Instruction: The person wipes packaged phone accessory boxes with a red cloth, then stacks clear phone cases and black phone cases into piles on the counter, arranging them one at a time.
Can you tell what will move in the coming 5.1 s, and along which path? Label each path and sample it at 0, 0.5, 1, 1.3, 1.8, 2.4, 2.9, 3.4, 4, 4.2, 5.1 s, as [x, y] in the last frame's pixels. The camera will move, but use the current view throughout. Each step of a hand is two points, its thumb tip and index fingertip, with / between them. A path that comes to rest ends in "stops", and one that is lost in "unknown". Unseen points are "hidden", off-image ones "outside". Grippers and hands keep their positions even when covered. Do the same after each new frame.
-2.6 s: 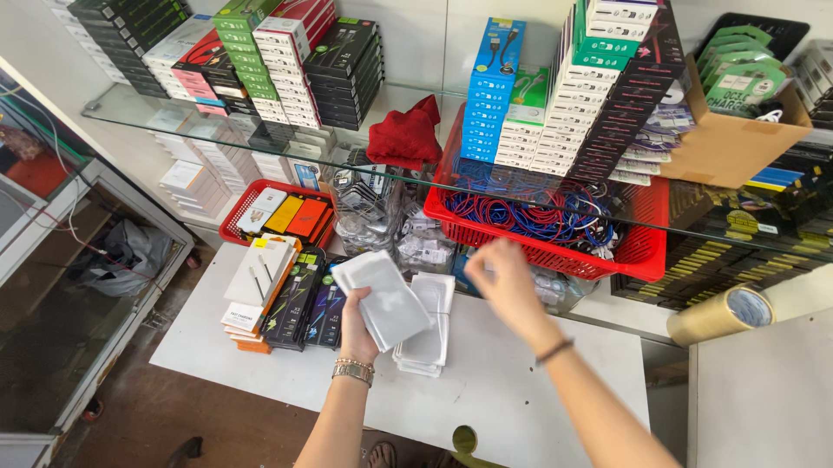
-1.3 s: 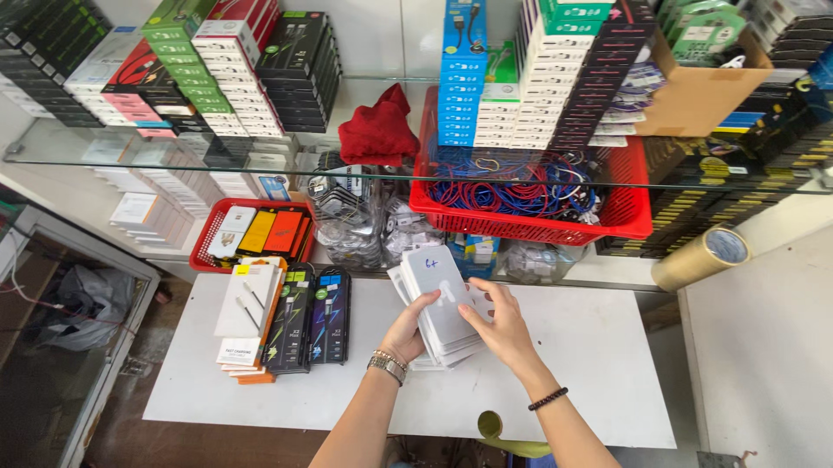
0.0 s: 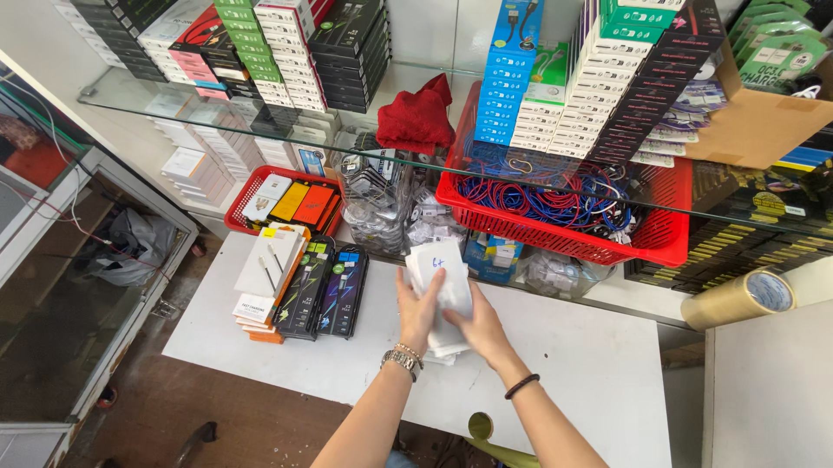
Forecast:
bunch of sleeved screen protectors: [440, 291] [460, 299] [496, 297] [472, 272] [500, 298] [491, 320] [490, 353] [490, 353] [490, 353] [490, 353] [468, 292]
white sleeve marked 6+: [445, 286] hidden hidden hidden [502, 300] [507, 309] [480, 304] [471, 327] [445, 340] [385, 314] [389, 308]
black glass screen protector: hidden hidden hidden hidden hidden hidden [483, 258] [498, 265] [564, 286] [542, 336] [528, 333]
left hand: [447, 275]/[416, 267] [447, 285]/[453, 284] [451, 294]/[454, 287] [482, 293]/[465, 280] [472, 286]/[453, 273] [454, 291]/[444, 279] [481, 285]/[486, 285] [482, 308]/[485, 311] [449, 313]/[454, 316] [392, 292]/[382, 284] [402, 328]/[410, 299]
right hand: [441, 313]/[456, 278] [464, 323]/[463, 302] [494, 322]/[497, 305] [475, 319]/[486, 292] [499, 317]/[495, 304] [509, 319]/[511, 306] [481, 322]/[471, 312] [515, 246]/[511, 245] [578, 270]/[574, 270] [534, 328]/[565, 309] [462, 329]/[505, 314]

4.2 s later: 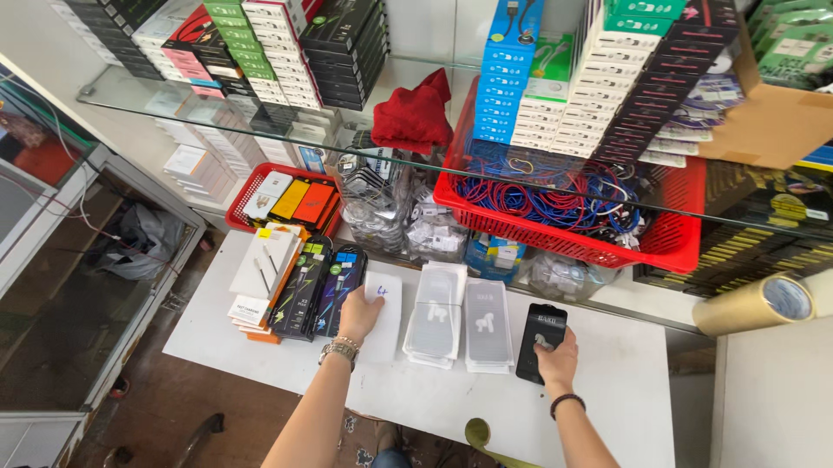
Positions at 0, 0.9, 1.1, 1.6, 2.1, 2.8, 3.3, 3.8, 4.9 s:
bunch of sleeved screen protectors: [488, 325] [476, 321] [475, 322] [481, 275] [423, 294] [431, 310] hidden hidden hidden
translucent white sleeve: hidden hidden hidden hidden [434, 292] [436, 308] [434, 280] [443, 324] [373, 315]
black glass screen protector: hidden hidden hidden hidden hidden hidden hidden [470, 277] [493, 328]
left hand: [387, 295]/[377, 286] [398, 331]/[407, 301] [396, 331]/[402, 301] [457, 290]/[445, 263] [425, 275]/[441, 274] [420, 295]/[417, 285] [427, 252]/[438, 254] [458, 302]/[461, 304] [370, 298]/[358, 280]
right hand: [534, 333]/[567, 314] [459, 333]/[505, 318] [458, 331]/[503, 322] [476, 302]/[497, 293] [435, 299]/[453, 281] [436, 320]/[464, 303] [441, 309]/[441, 298] [485, 274]/[481, 271] [478, 332]/[518, 311]

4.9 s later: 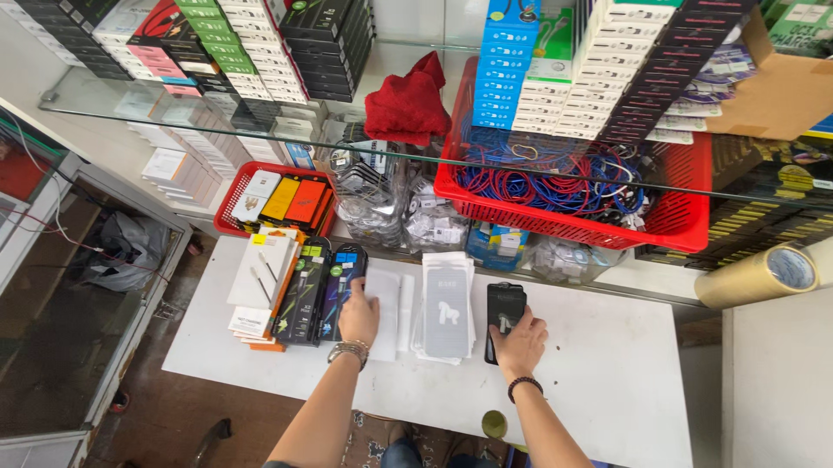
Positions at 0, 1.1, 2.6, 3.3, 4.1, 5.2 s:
translucent white sleeve: [446, 309] [447, 283] [377, 305] [377, 305] [377, 305] hidden
black glass screen protector: hidden [444, 235] [504, 324] [504, 324] [504, 324] hidden
translucent white sleeve: hidden hidden [463, 297] [442, 295] [459, 326] [368, 322]
black glass screen protector: hidden hidden hidden hidden [500, 242] [500, 329]
left hand: [376, 298]/[362, 280] [445, 259]/[454, 258] [426, 278]/[412, 263] [449, 256]/[441, 244] [486, 290]/[490, 290] [407, 286]/[387, 251]
right hand: [489, 324]/[529, 300] [451, 300]/[449, 288] [473, 294]/[486, 292] [463, 299]/[461, 285] [510, 250]/[507, 243] [470, 308]/[491, 298]

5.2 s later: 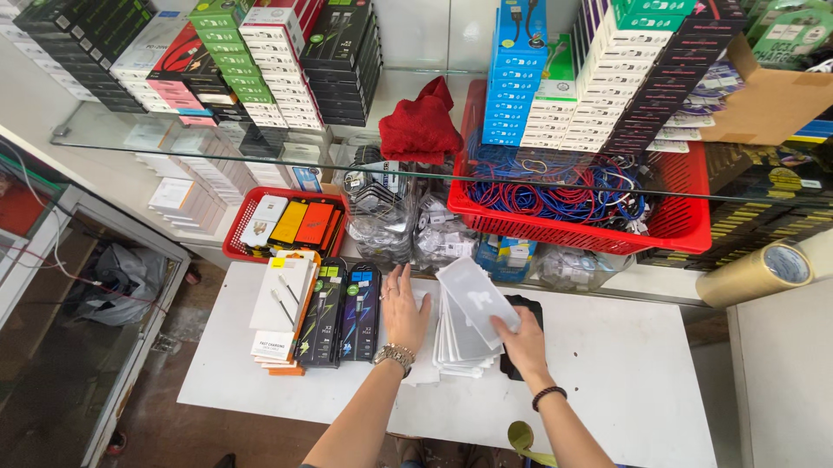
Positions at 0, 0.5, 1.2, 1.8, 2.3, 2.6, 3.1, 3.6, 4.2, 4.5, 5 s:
translucent white sleeve: [478, 302] [479, 294] [488, 317] [411, 323] [403, 331] [412, 327] [412, 327] [412, 327] hidden hidden hidden
black glass screen protector: hidden [459, 244] [534, 254] [518, 329] [527, 338] [527, 338] [527, 338] [527, 338] hidden hidden hidden
translucent white sleeve: hidden hidden hidden [472, 311] [470, 315] [495, 308] [475, 302] [490, 348] [428, 337] [419, 331] [419, 331]
black glass screen protector: hidden hidden hidden hidden hidden hidden [472, 253] [529, 263] [523, 332] [529, 337] [529, 337]
translucent white sleeve: hidden hidden hidden hidden hidden hidden hidden hidden [468, 314] [469, 313] [473, 289]
left hand: [427, 299]/[407, 266] [480, 278]/[485, 268] [492, 309]/[484, 302] [410, 301]/[397, 309] [401, 311]/[389, 312] [416, 317]/[395, 281] [477, 282]/[482, 281] [492, 313]/[491, 311] [391, 331]/[398, 281] [428, 309]/[411, 265] [467, 260]/[471, 260]
right hand: [490, 318]/[509, 307] [494, 301]/[494, 294] [542, 254]/[538, 246] [507, 304]/[531, 282] [467, 309]/[499, 287] [495, 308]/[506, 302] [485, 303]/[484, 294] [529, 256]/[535, 240] [521, 335]/[546, 304] [473, 322]/[496, 302] [476, 317]/[471, 310]

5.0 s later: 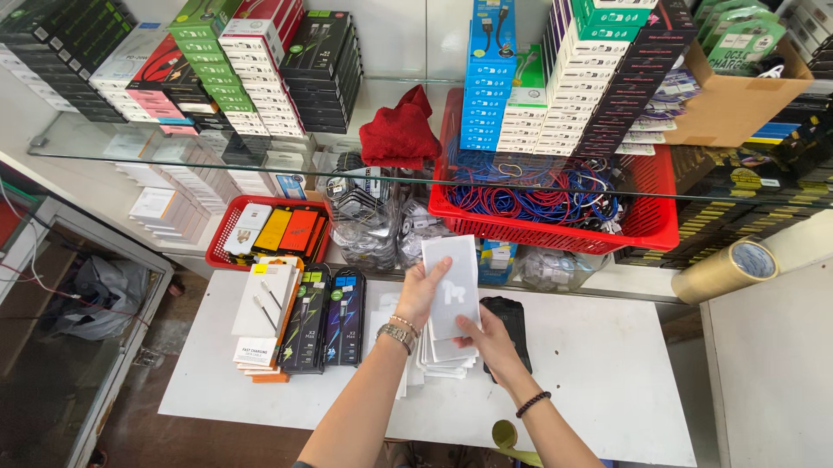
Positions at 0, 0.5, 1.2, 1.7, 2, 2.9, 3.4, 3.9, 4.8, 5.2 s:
translucent white sleeve: [453, 287] [465, 321] [397, 325] [387, 328] [387, 328] [387, 328] hidden hidden hidden hidden
black glass screen protector: hidden [491, 256] [501, 331] [507, 335] [507, 335] [507, 335] hidden hidden hidden hidden
translucent white sleeve: hidden hidden [449, 315] [458, 311] [445, 293] [461, 319] [390, 331] stops
black glass screen protector: hidden hidden hidden hidden hidden [491, 251] [505, 337] [504, 348] stops
translucent white sleeve: hidden hidden hidden hidden hidden hidden [449, 315] [449, 315] [455, 312] [468, 335]
left hand: [449, 261]/[453, 261] [473, 300]/[473, 300] [383, 310]/[375, 298] [409, 324]/[396, 300] [443, 265]/[445, 264] [471, 302]/[472, 307] [391, 316]/[359, 302] [394, 332]/[382, 302] [464, 286]/[468, 288] [480, 309]/[481, 311]
right hand: [458, 317]/[454, 310] [501, 236]/[495, 234] [501, 335]/[501, 308] [465, 324]/[478, 316] [464, 317]/[461, 311] [502, 238]/[501, 233] [512, 318]/[538, 290] [472, 321]/[494, 306] [481, 296]/[481, 286] [504, 250]/[501, 251]

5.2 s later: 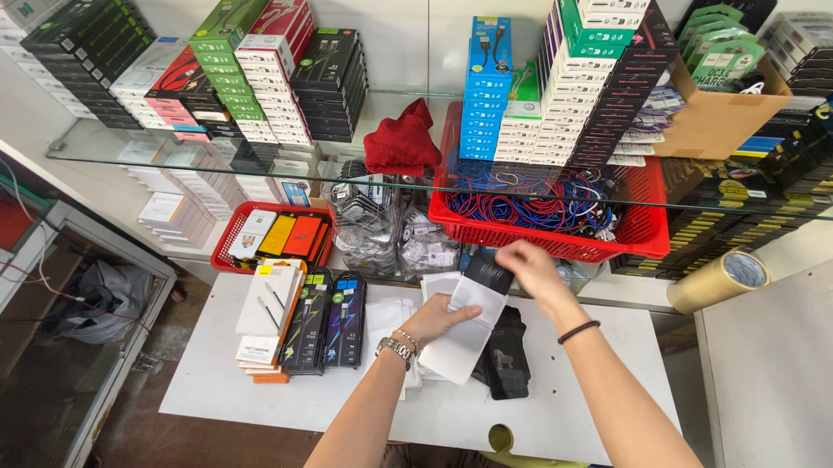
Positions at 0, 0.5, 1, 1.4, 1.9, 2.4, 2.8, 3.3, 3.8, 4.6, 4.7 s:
translucent white sleeve: [463, 330] [395, 323] [386, 330] [386, 330] [386, 330] [386, 330] hidden hidden hidden hidden hidden
black glass screen protector: [489, 272] [516, 325] [494, 337] [502, 349] [502, 349] [502, 349] [502, 349] hidden hidden hidden hidden
translucent white sleeve: hidden [447, 316] [447, 316] [457, 308] [445, 296] [459, 326] [462, 330] [390, 329] stops
black glass screen protector: hidden hidden hidden hidden [436, 248] [479, 267] [504, 260] [491, 336] [503, 350] stops
translucent white sleeve: hidden hidden hidden hidden hidden hidden hidden [447, 316] [449, 315] [457, 322] [472, 329]
left hand: [477, 311]/[478, 314] [395, 302]/[371, 307] [367, 335]/[383, 300] [418, 316]/[405, 288] [443, 273]/[449, 272] [473, 309]/[474, 310] [472, 311]/[468, 318] [389, 323]/[362, 298] [382, 341]/[382, 310] [472, 305]/[472, 301] [486, 317]/[481, 316]
right hand: [500, 254]/[498, 255] [517, 306]/[527, 285] [486, 341]/[494, 311] [467, 326]/[481, 319] [462, 315]/[458, 314] [489, 253]/[488, 254] [516, 242]/[512, 233] [491, 325]/[508, 290] [452, 337]/[470, 327] [475, 286]/[472, 284] [482, 268]/[486, 272]

